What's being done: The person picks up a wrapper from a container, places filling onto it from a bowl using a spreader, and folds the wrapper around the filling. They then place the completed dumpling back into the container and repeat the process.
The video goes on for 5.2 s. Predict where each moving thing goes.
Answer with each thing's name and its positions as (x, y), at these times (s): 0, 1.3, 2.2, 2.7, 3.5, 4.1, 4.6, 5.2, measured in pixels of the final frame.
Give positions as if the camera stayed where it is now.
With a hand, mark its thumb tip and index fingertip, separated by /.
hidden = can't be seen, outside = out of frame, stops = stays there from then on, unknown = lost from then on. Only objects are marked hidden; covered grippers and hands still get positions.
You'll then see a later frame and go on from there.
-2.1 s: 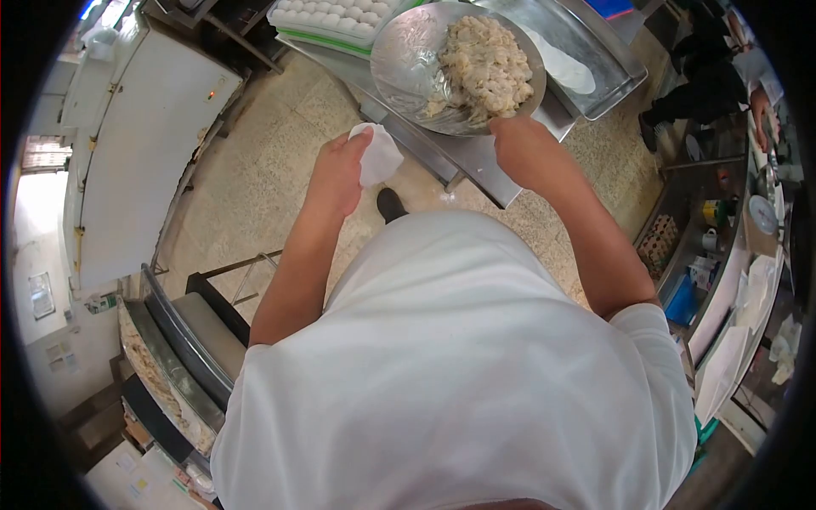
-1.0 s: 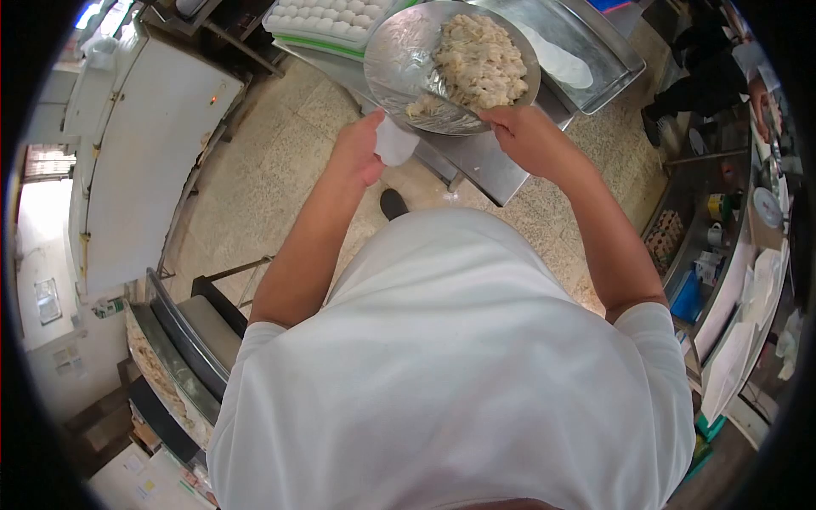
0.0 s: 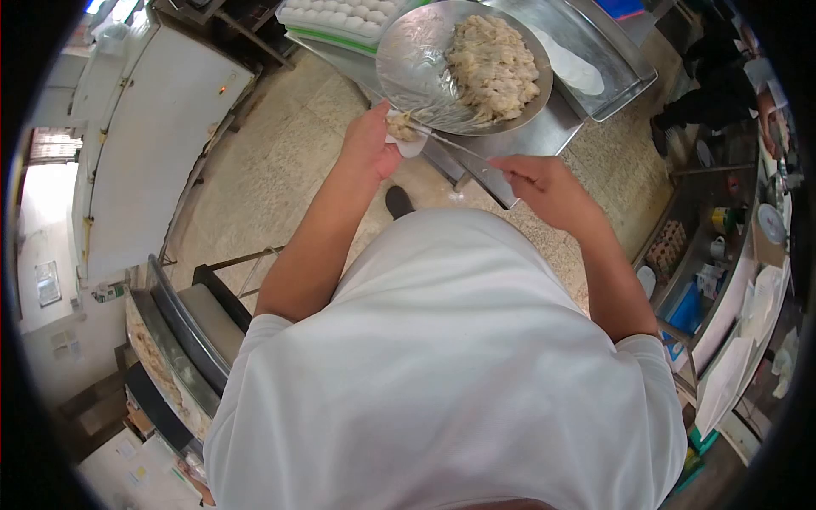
white dumpling wrapper: (405, 133) (420, 124) (418, 138) (433, 145) (443, 144) (439, 148) stops
flat metal spreader: (456, 147) (479, 107) (490, 109) stops
left hand: (388, 98)/(406, 97) (391, 81)/(426, 85) (405, 111)/(427, 115) (434, 127)/(449, 132) (442, 131)/(452, 132) (448, 141)/(449, 137) stops
right hand: (515, 174)/(496, 154) (504, 135)/(506, 123) (452, 139)/(453, 131) (458, 144)/(457, 144) (464, 147)/(463, 147) (465, 151)/(462, 148) stops

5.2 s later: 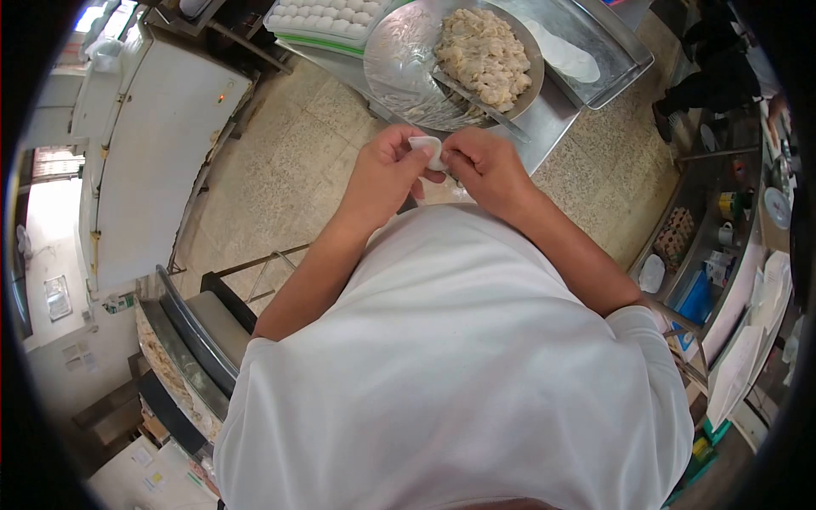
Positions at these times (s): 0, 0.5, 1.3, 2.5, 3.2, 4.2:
white dumpling wrapper: (428, 152) (431, 153) (433, 158) (421, 168) (418, 155) (402, 121)
left hand: (428, 141)/(433, 138) (428, 143)/(432, 139) (428, 152)/(432, 148) (408, 153)/(427, 152) (400, 136)/(428, 134) (380, 103)/(406, 108)
right hand: (449, 153)/(449, 149) (448, 153)/(447, 146) (446, 153)/(443, 147) (432, 153)/(430, 156) (435, 147)/(433, 154) (430, 100)/(429, 100)

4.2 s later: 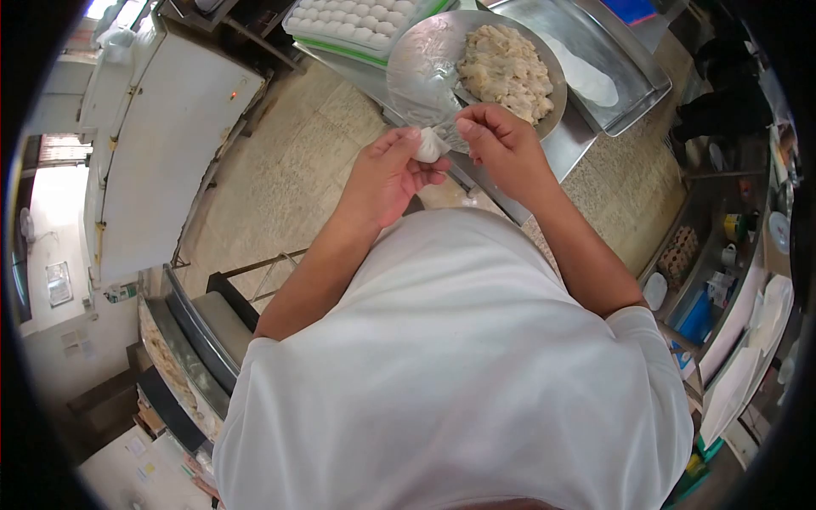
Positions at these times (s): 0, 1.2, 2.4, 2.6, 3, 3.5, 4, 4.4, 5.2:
white dumpling wrapper: (430, 145) outside outside outside outside outside outside hidden hidden
left hand: (409, 126)/(433, 132) (313, 111)/(323, 113) outside outside outside outside outside outside outside
right hand: (459, 127)/(457, 125) outside outside outside outside outside outside outside (548, 39)/(554, 48)

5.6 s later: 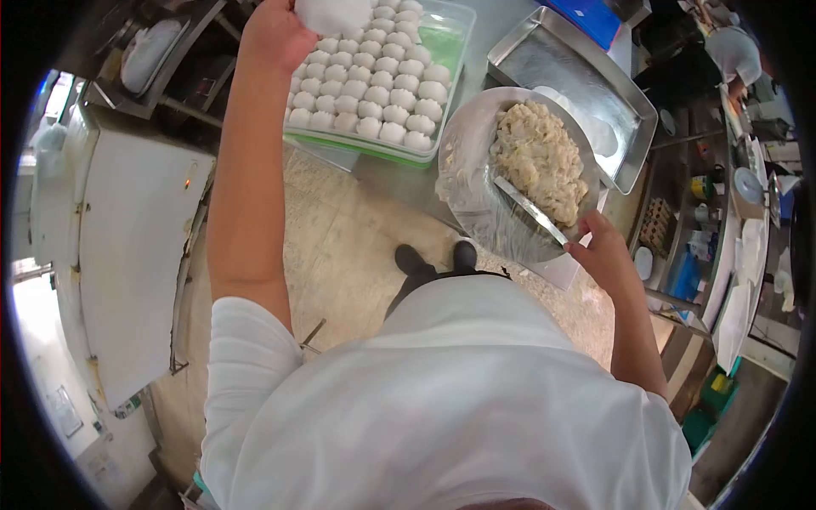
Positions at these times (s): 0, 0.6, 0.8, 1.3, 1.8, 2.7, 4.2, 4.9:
white dumpling wrapper: (333, 11) (455, 291) (498, 316) (504, 329) (498, 300) (500, 276) (520, 273) (517, 278)
flat metal spreader: (535, 214) (545, 217) (551, 224) (612, 250) (603, 253) (595, 252) (579, 275) (573, 310)
left hand: outside (445, 299)/(445, 276) (490, 324)/(493, 293) (499, 320)/(500, 302) (490, 284)/(493, 273) (484, 256)/(493, 245) (505, 251)/(513, 235) (501, 264)/(513, 247)
right hand: (571, 243)/(585, 233) (574, 238)/(576, 229) (586, 238)/(582, 231) (641, 271)/(629, 261) (637, 265)/(621, 253) (627, 260)/(615, 248) (609, 280)/(591, 268) (604, 311)/(596, 303)

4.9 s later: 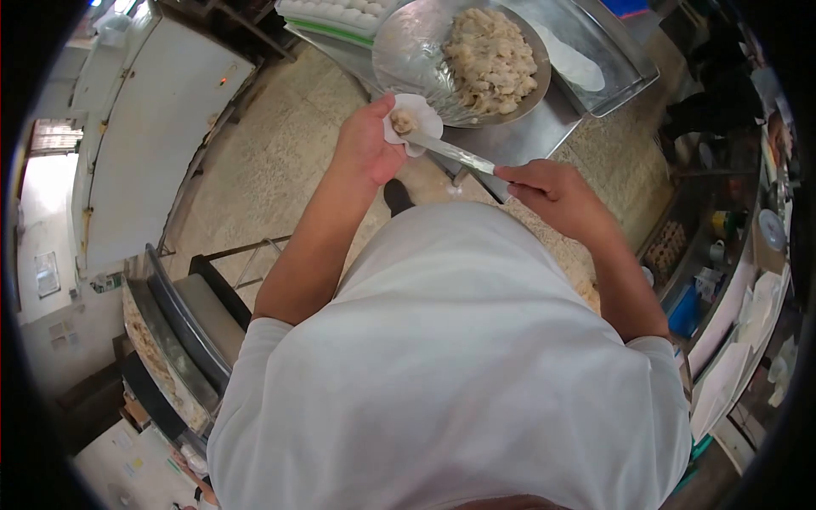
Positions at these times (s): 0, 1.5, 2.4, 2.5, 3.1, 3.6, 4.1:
white dumpling wrapper: (413, 124) (405, 123) (417, 140) (422, 140) (421, 140) (419, 150) (427, 148)
flat metal spreader: (459, 156) (472, 91) stops
left hand: (387, 92)/(414, 93) (381, 93)/(418, 91) (413, 124)/(433, 127) (412, 119)/(435, 125) (435, 141)/(436, 133) stops
right hand: (515, 186)/(501, 167) (438, 144)/(439, 130) (442, 138)/(442, 135) (444, 139)/(446, 137) (446, 146)/(446, 148) (443, 147)/(441, 146) (448, 144)/(448, 144)

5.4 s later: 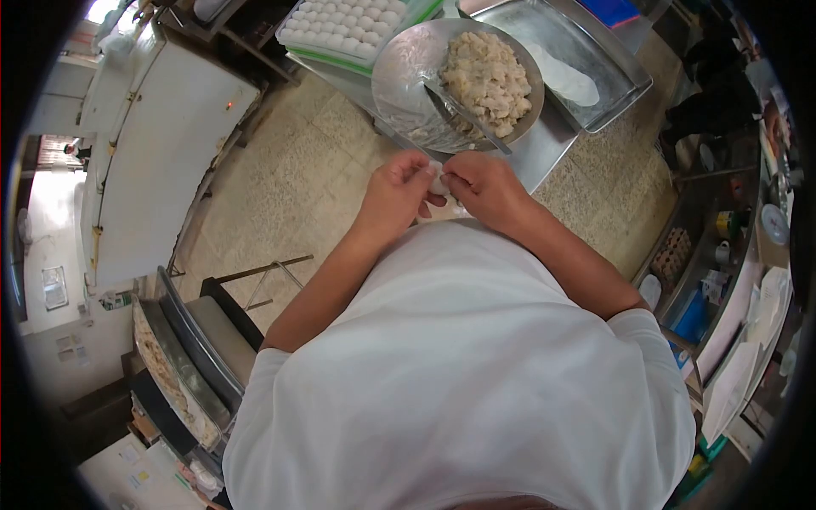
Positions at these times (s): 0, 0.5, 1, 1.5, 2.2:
white dumpling wrapper: (437, 178) (440, 180) (441, 172) (438, 178) (430, 159)
left hand: (432, 166)/(437, 168) (433, 168)/(439, 167) (422, 153)/(432, 153) (419, 160)/(443, 164) (429, 169)/(425, 147)
right hand: (452, 175)/(451, 168) (452, 175)/(450, 168) (454, 167)/(450, 163) (455, 171)/(446, 169) (449, 155)/(447, 166)

